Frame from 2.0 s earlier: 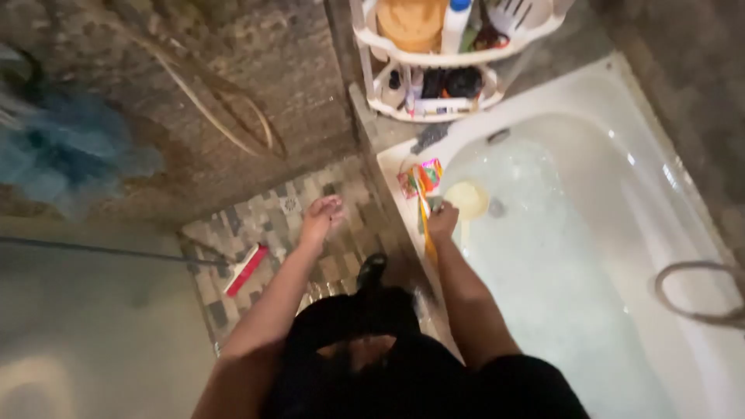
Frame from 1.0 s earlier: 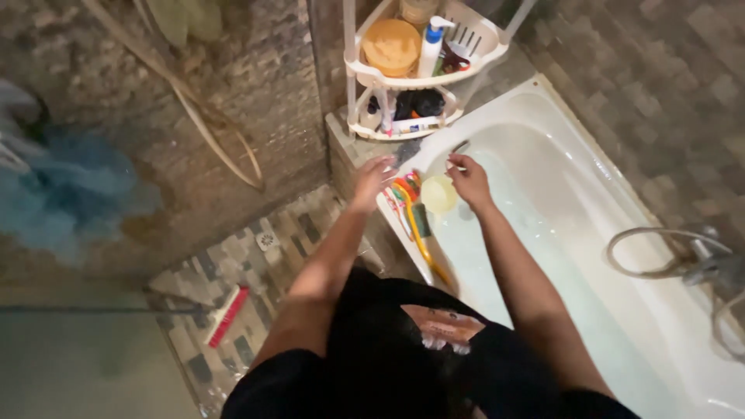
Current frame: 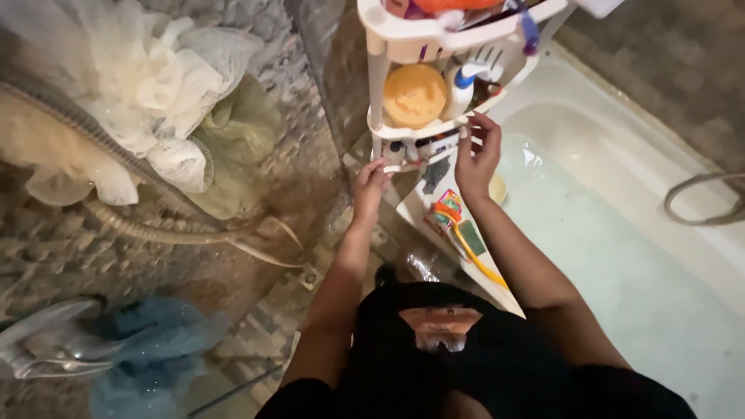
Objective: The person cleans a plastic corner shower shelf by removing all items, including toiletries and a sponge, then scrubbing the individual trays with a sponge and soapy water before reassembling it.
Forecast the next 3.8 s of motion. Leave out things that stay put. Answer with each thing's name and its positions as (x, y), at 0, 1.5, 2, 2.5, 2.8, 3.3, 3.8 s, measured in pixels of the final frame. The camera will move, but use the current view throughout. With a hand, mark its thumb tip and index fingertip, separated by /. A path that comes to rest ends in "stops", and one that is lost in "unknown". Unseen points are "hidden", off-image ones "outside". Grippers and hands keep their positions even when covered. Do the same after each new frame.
orange plastic soap holder: (448, 5) hidden (541, 139) (482, 159) (454, 142) (456, 131) (493, 139)
white and red MW-3 tube: hidden hidden hidden outside outside outside (558, 150)
left hand: (381, 167)/(384, 161) (413, 179)/(418, 170) (438, 173)/(452, 169) (475, 197)/(456, 162) (443, 173)/(440, 151) (427, 150)/(431, 127) (456, 152)/(466, 133)
right hand: (463, 131)/(472, 119) outside (561, 193)/(581, 177) (533, 212)/(535, 189) (619, 96)/(671, 40) outside (621, 109)/(607, 103)

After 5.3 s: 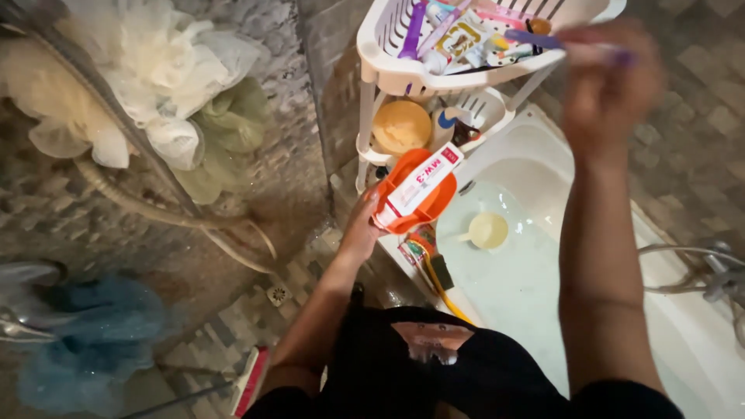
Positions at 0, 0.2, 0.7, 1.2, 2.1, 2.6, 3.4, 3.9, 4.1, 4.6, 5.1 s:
orange plastic soap holder: (416, 191) (422, 189) (416, 208) (378, 237) (374, 262) (382, 265) (400, 243) (411, 255) (447, 234) (502, 192) (483, 138)
white and red MW-3 tube: (418, 184) (424, 184) (422, 204) (382, 231) (375, 257) (381, 253) (388, 232) (399, 244) (441, 223) (500, 183) (475, 138)
blue and purple toothbrush: (567, 45) (548, 142) (456, 202) (394, 242) (385, 267) (395, 266) (411, 245) (418, 259) (458, 238) (519, 196) (504, 138)
pale yellow water dipper: (488, 230) (488, 230) (488, 230) (488, 230) (488, 230) (522, 203) (529, 205) (523, 171) (509, 211) (534, 282) (534, 282)
left hand: (372, 195)/(385, 182) (379, 191)/(391, 178) (382, 213)/(393, 198) (348, 245)/(358, 229) (358, 265)/(365, 252) (365, 270)/(373, 258) (382, 258)/(384, 237) (391, 269)/(394, 247) (428, 244)/(430, 224) (492, 201)/(490, 183) (481, 193)/(475, 191)
right hand: (576, 52)/(584, 41) (582, 125)/(584, 120) (469, 183)/(471, 177) (430, 199)/(426, 189) (467, 219)/(461, 223) (489, 221)/(484, 220) (505, 249)/(510, 245) (506, 199)/(501, 206) (500, 228)/(494, 238) (510, 199)/(511, 194) (490, 147)/(498, 139)

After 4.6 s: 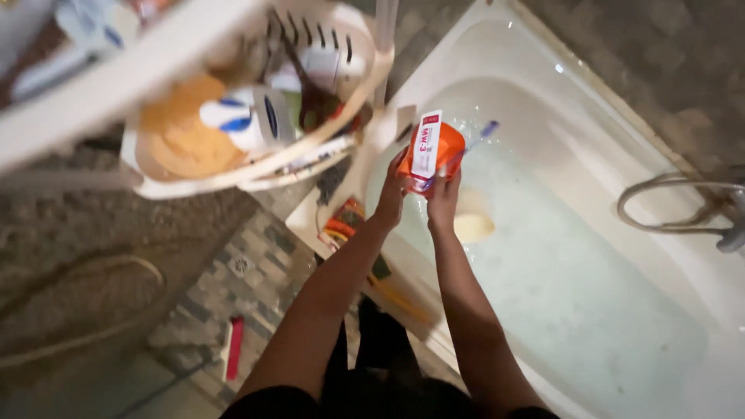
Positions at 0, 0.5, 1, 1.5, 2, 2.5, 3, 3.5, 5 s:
orange plastic soap holder: (432, 156) (416, 61) (417, 51) (401, 53) stops
white and red MW-3 tube: (427, 144) (404, 64) hidden hidden hidden hidden hidden hidden hidden
blue and purple toothbrush: (462, 154) (450, 50) (430, 34) hidden hidden hidden hidden hidden hidden
left hand: (412, 180)/(415, 145) (411, 154)/(410, 145) (391, 167)/(399, 163) (390, 183)/(401, 183) (235, 256)/(261, 221) (219, 279)/(241, 249) (200, 263)/(224, 239) (211, 251)/(231, 224) (377, 237)/(400, 222)
right hand: (444, 165)/(451, 151) (426, 76)/(437, 59) (409, 67)/(430, 41) (427, 62)/(459, 45) unknown

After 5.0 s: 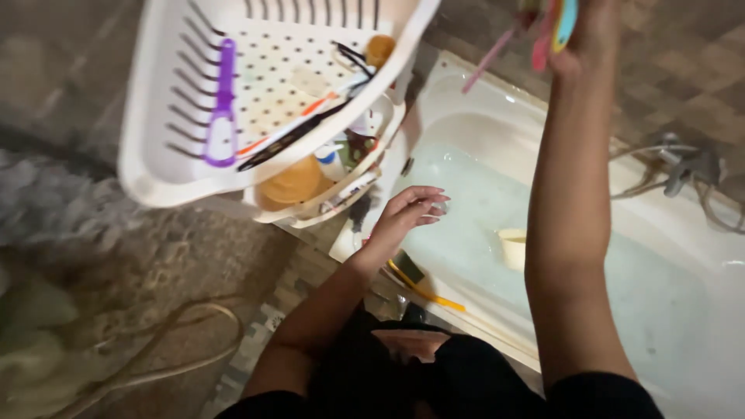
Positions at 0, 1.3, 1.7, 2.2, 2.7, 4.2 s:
bunch of toothpaste and colorful toothbrushes: (541, 29) (401, 64) (408, 68) stops
purple tongue scraper: (222, 102) (222, 102) (222, 102) (222, 102) (222, 102) (227, 19)
bunch of black and orange-white toothbrushes: (297, 126) (297, 126) (297, 126) (297, 126) (297, 126) outside
left hand: (428, 202)/(438, 192) (411, 219)/(415, 215) (413, 224)/(417, 218) (431, 204)/(436, 193) (272, 141)/(265, 113) (190, 36)/(189, 28)
right hand: outside (404, 81)/(408, 68) (410, 89)/(413, 70) (434, 102)/(438, 83) (312, 77)/(317, 49) (350, 5)/outside

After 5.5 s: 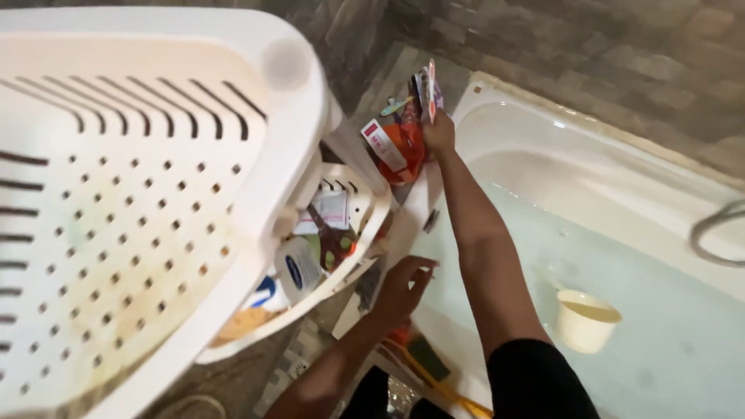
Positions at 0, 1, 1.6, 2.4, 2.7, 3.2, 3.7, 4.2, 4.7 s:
bunch of black and orange-white toothbrushes: (428, 95) (405, 98) hidden hidden hidden hidden hidden hidden hidden
white plastic tiered corner shelf: (198, 233) (198, 233) (198, 233) (190, 287) (165, 310) (138, 344) (210, 253) (221, 258) (221, 239)
left hand: (429, 274)/(435, 266) (411, 301)/(414, 283) outside (129, 319)/(91, 301) (133, 316)/(87, 303) (75, 375)/outside outside outside outside/(0, 376)
right hand: (427, 112)/(428, 113) (427, 148)/(421, 122) outside outside outside unknown

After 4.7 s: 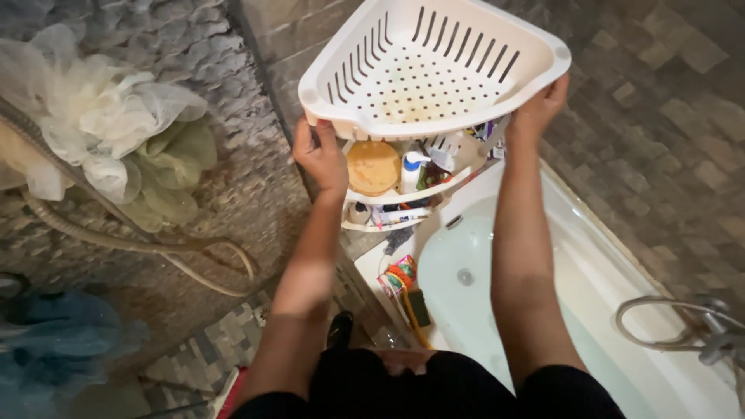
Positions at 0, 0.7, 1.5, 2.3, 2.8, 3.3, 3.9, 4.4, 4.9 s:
white plastic tiered corner shelf: (425, 120) (427, 124) (449, 136) (441, 129) (437, 131) (427, 135) (410, 142) (410, 151) (414, 174)
left hand: (322, 117)/(326, 117) (316, 86)/(334, 80) (400, 52)/(409, 34) (398, 62)/(405, 38) (392, 40)/(396, 9) (345, 104)/(371, 99) (331, 98)/(355, 86) (343, 152)/(328, 119) (346, 145)/(315, 120)
right hand: (545, 71)/(552, 56) (414, 4)/outside (431, 28)/(460, 19) (426, 20)/(450, 5) (422, 22)/(446, 3) unknown

